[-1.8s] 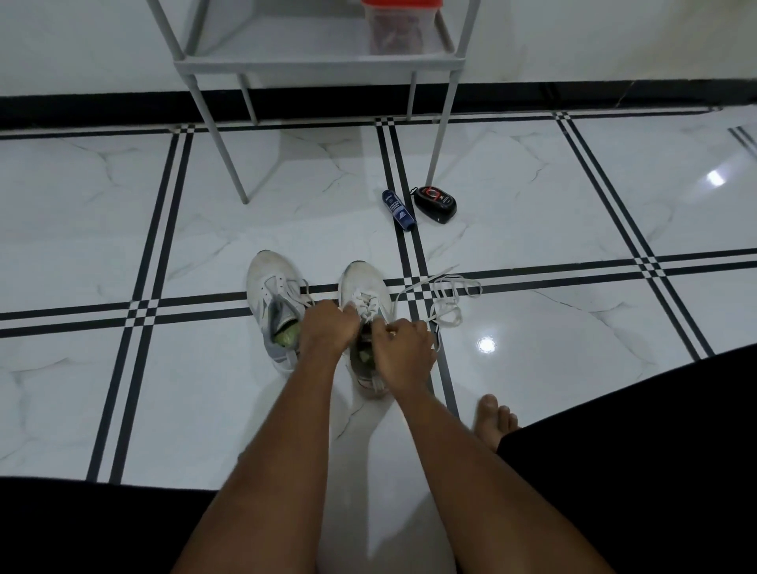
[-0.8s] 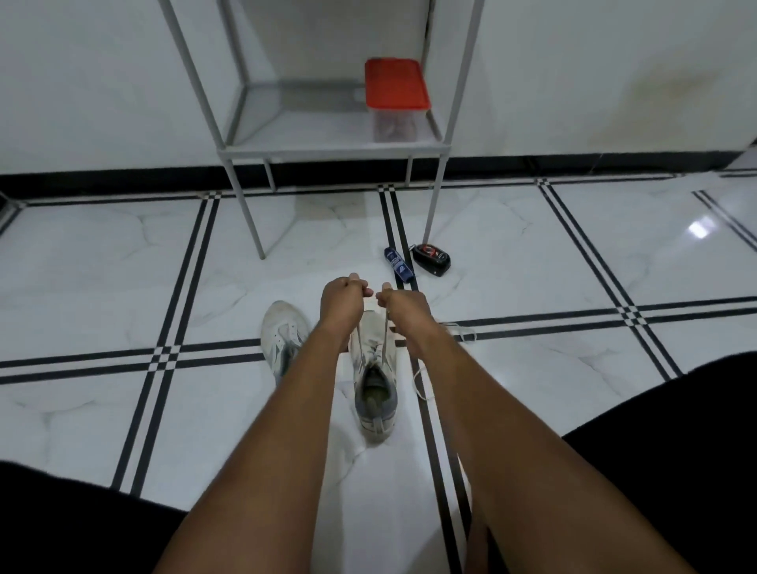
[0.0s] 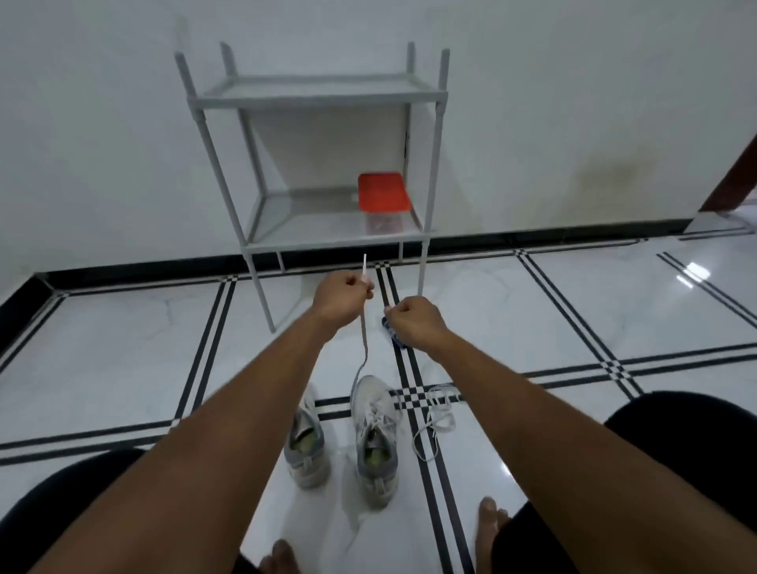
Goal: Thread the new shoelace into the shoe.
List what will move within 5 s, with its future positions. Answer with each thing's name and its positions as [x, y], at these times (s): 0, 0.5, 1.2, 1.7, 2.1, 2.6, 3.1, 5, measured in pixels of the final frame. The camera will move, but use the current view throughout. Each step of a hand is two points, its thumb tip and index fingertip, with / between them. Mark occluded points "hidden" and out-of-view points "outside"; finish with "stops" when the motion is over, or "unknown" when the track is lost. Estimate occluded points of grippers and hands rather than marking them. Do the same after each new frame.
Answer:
white shoelace: [365, 346] [376, 416] [373, 391] [377, 341] [381, 340] [377, 337] [378, 339] [374, 409]
left hand: [363, 276]/[374, 289] [360, 409]/[350, 423] [366, 343]/[374, 346] [364, 253]/[376, 263] [375, 259]/[374, 258] [380, 258]/[380, 258] [377, 257]/[379, 258] [364, 415]/[366, 418]
right hand: [389, 308]/[397, 329] [382, 424]/[390, 440] [379, 344]/[372, 353] [391, 261]/[386, 277] [386, 256]/[388, 263] [383, 248]/[383, 255] [388, 252]/[389, 256] [382, 413]/[378, 410]

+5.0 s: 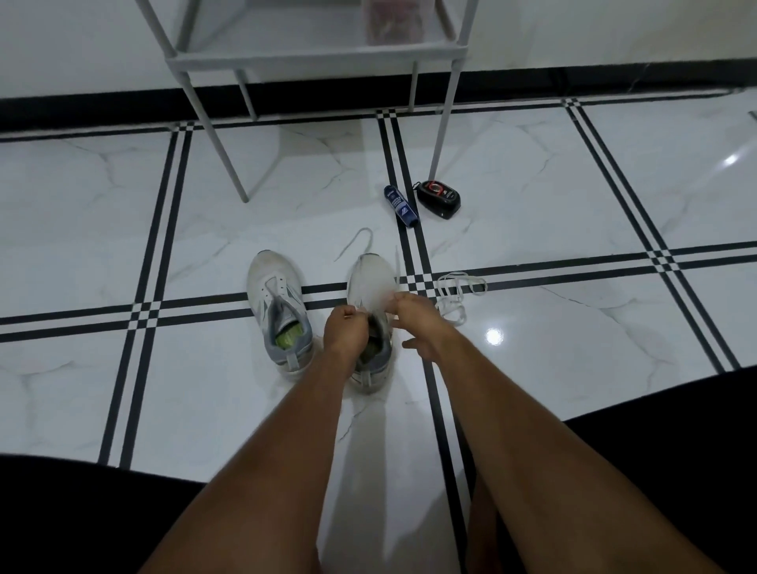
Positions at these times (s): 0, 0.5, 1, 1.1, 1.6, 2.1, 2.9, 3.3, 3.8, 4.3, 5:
white and grey sneaker: [373, 322] [373, 322] [373, 322] [373, 322] [373, 322] [373, 322] [373, 322] [374, 311] [373, 358] [365, 368] [365, 368]
white shoelace: [373, 302] [367, 273] [379, 217] [381, 209] [386, 198] [382, 195] [380, 229] [373, 284] [374, 319] [374, 311] [369, 310]
left hand: [361, 309]/[363, 311] [343, 205]/[352, 211] [370, 78]/[396, 100] [377, 68]/[396, 91] [392, 47]/[395, 49] [376, 35]/[386, 38] [353, 88]/[362, 84] [367, 308]/[356, 305] [363, 302]/[366, 318] [359, 305]/[361, 313] [343, 265]/[352, 260]
right hand: [383, 308]/[378, 303] [388, 222]/[379, 229] [408, 94]/[412, 126] [409, 78]/[409, 114] [415, 49]/[407, 51] [406, 43]/[395, 45] [426, 106]/[416, 111] [388, 306]/[400, 304] [380, 327]/[379, 332] [386, 302]/[386, 311] [383, 297]/[384, 299]

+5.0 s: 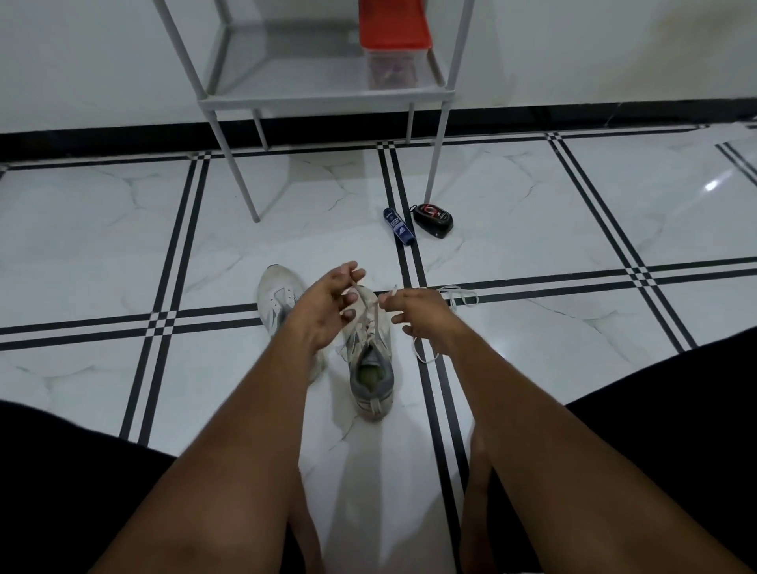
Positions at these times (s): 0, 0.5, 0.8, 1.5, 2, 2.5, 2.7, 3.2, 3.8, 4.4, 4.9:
left hand: [346, 274]/[354, 270] [277, 320]/[258, 338] [355, 345]/[353, 332] [363, 322]/[366, 322] [367, 313]/[364, 311] [367, 312]/[366, 309] [366, 316]/[365, 309] [367, 318]/[361, 312] [360, 304]/[362, 318] [326, 318]/[327, 320] [332, 305]/[331, 307]
right hand: [381, 303]/[383, 305] [421, 335]/[446, 331] [379, 350]/[381, 337] [372, 307]/[372, 308] [377, 313]/[377, 315] [370, 316]/[368, 321] [366, 311]/[365, 318] [369, 318]/[366, 318] [370, 313]/[371, 315] [405, 339]/[408, 343] [407, 338]/[408, 339]

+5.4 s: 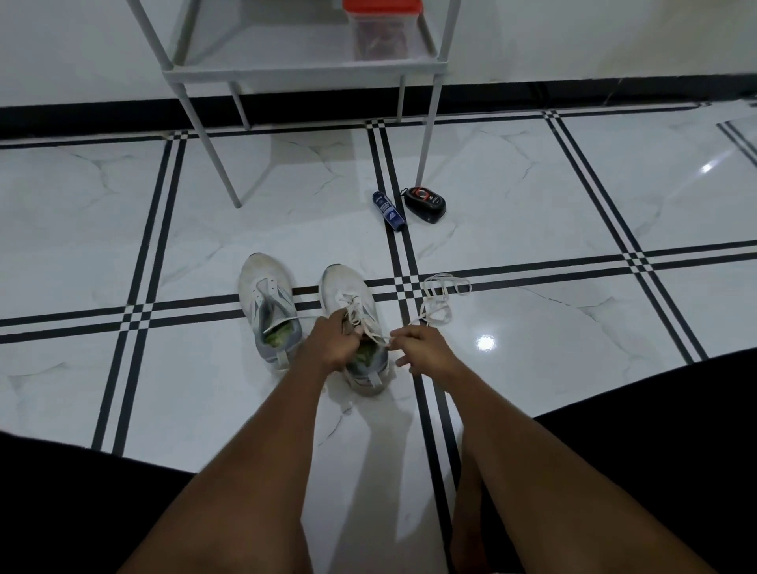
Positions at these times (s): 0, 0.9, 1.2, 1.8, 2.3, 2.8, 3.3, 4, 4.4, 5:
white and grey sneaker: [356, 329] [401, 314] [396, 322] stops
white and grey sneaker: [270, 311] [270, 311] [270, 311] [270, 311] [270, 311] [270, 311] [303, 392] stops
white shoelace: [363, 322] [399, 301] [377, 309] stops
white shoelace: [440, 297] [443, 300] [347, 226] [317, 293] [340, 287] [328, 318] [330, 320] stops
left hand: [369, 323]/[347, 307] [405, 333]/[394, 307] [357, 274]/[368, 275] [262, 288]/[261, 308] [344, 297]/[347, 301] [309, 287]/[297, 283] [309, 352]/[300, 363] [315, 365]/[313, 357] stops
right hand: [392, 346]/[389, 341] [456, 308]/[454, 314] [354, 215]/[355, 217] [351, 269]/[353, 270] [350, 268]/[353, 267] [329, 284]/[327, 293] [330, 308]/[343, 326] [319, 338]/[325, 348] [322, 336]/[325, 345] [326, 336]/[328, 341]

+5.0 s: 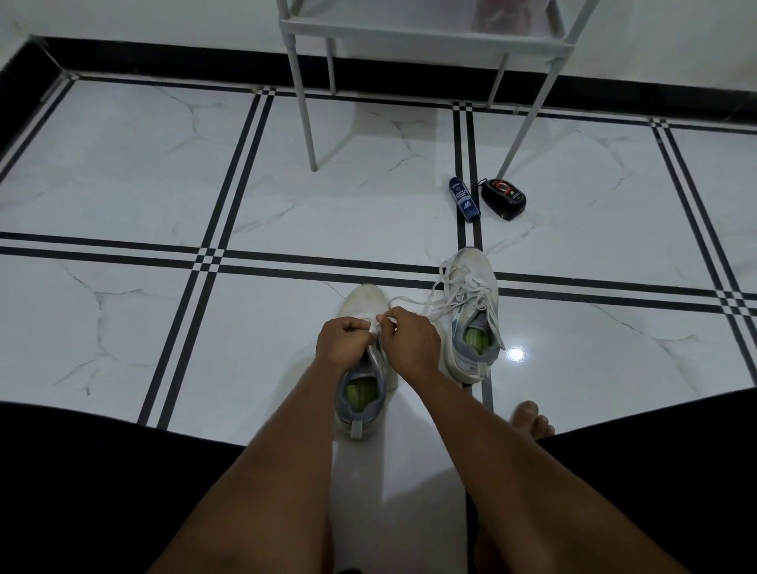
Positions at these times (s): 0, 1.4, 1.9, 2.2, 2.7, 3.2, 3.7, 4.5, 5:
white and grey sneaker: [363, 362] [391, 346] [383, 347] [383, 347] [380, 350] [381, 350] [382, 348] [390, 355] [391, 355]
white shoelace: [413, 302] [387, 305] [399, 279] [418, 296] [416, 292] [412, 299] [408, 298] [422, 307] [423, 310]
left hand: [374, 338]/[373, 328] [312, 291]/[311, 283] [383, 266]/[385, 261] [383, 326]/[366, 321] [355, 328]/[361, 319] [354, 332]/[366, 318] [360, 326]/[363, 326] [377, 323]/[369, 329] [389, 321]/[375, 326]
right hand: [386, 314]/[386, 319] [424, 347]/[433, 349] [406, 274]/[401, 283] [437, 255]/[437, 262] [381, 319]/[382, 323] [382, 318]/[377, 325] [376, 326]/[368, 338] [371, 363]/[399, 341] [377, 363]/[401, 335]

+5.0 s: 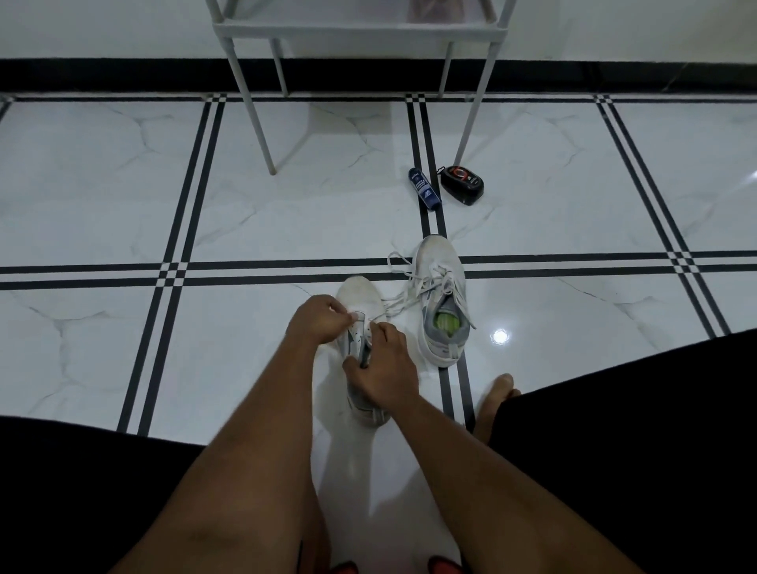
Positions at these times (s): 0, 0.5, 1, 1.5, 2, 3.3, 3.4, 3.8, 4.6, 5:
white shoelace: [392, 301] [378, 303] [369, 302] [350, 306] [348, 313] [352, 313] [352, 314] [354, 315] [365, 280] [370, 179]
left hand: [359, 315]/[346, 322] [296, 270]/[313, 291] [319, 299]/[327, 297] [309, 302]/[310, 304] [320, 304]/[324, 317] [330, 306]/[328, 317] [336, 308]/[336, 321] [338, 312]/[339, 321] [340, 194]/[357, 212] [345, 27]/[377, 49]
right hand: [350, 358]/[372, 327] [352, 358]/[370, 331] [353, 356]/[372, 330] [365, 318]/[370, 332] [362, 322]/[372, 319] [381, 309]/[379, 328] [385, 311]/[376, 324] [396, 319]/[382, 316] [388, 198]/[373, 220] [401, 35]/[381, 54]

